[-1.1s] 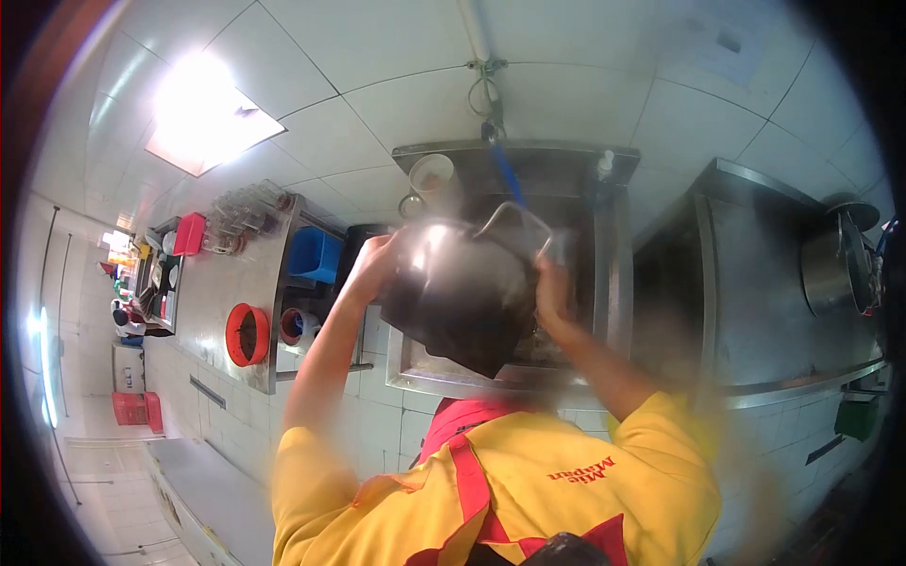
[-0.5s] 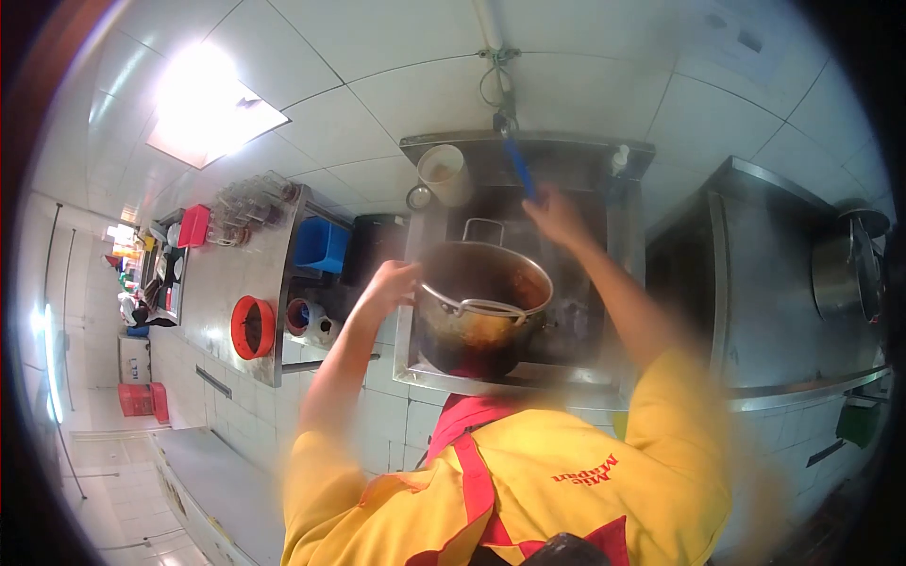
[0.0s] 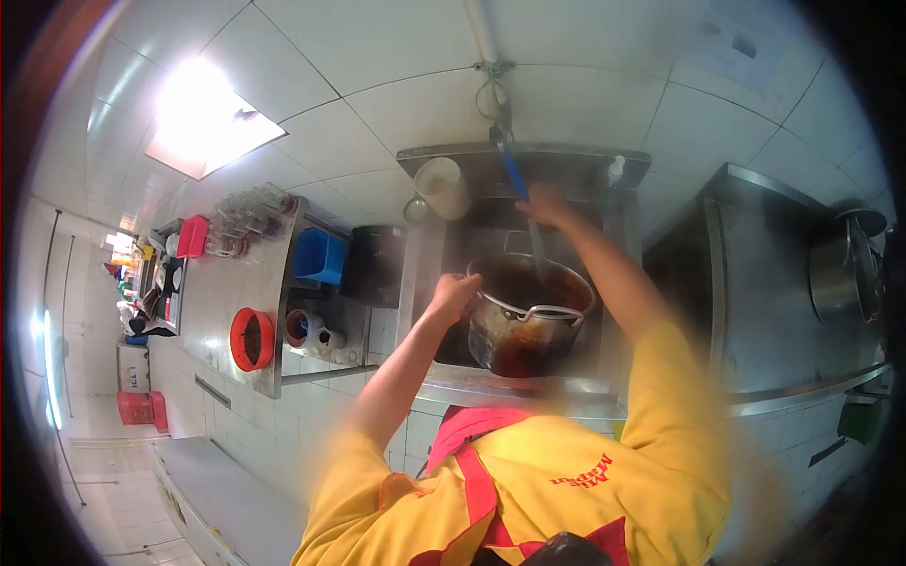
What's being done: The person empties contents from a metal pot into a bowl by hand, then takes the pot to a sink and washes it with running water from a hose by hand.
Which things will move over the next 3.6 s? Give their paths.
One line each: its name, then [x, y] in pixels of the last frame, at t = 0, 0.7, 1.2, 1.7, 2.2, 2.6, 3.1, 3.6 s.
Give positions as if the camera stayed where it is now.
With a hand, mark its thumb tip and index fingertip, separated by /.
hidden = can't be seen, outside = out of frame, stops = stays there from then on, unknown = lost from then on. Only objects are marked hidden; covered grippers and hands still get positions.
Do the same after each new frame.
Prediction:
large stained metal pot: [528, 313] [537, 299] [529, 286] [533, 296] [538, 299] [530, 299] [522, 304] [520, 286]
left hand: [480, 278]/[478, 287] [495, 278]/[494, 289] [484, 271]/[482, 284] [486, 278]/[485, 291] [492, 284]/[493, 297] [483, 284]/[486, 296] [476, 285]/[476, 299] [509, 247]/[502, 245]
right hand: [519, 205]/[533, 202] [499, 207]/[508, 219] [510, 214]/[525, 223] [524, 201]/[539, 201] [509, 211]/[521, 221] [521, 207]/[542, 220] [576, 276]/[578, 290] [603, 281]/[580, 272]

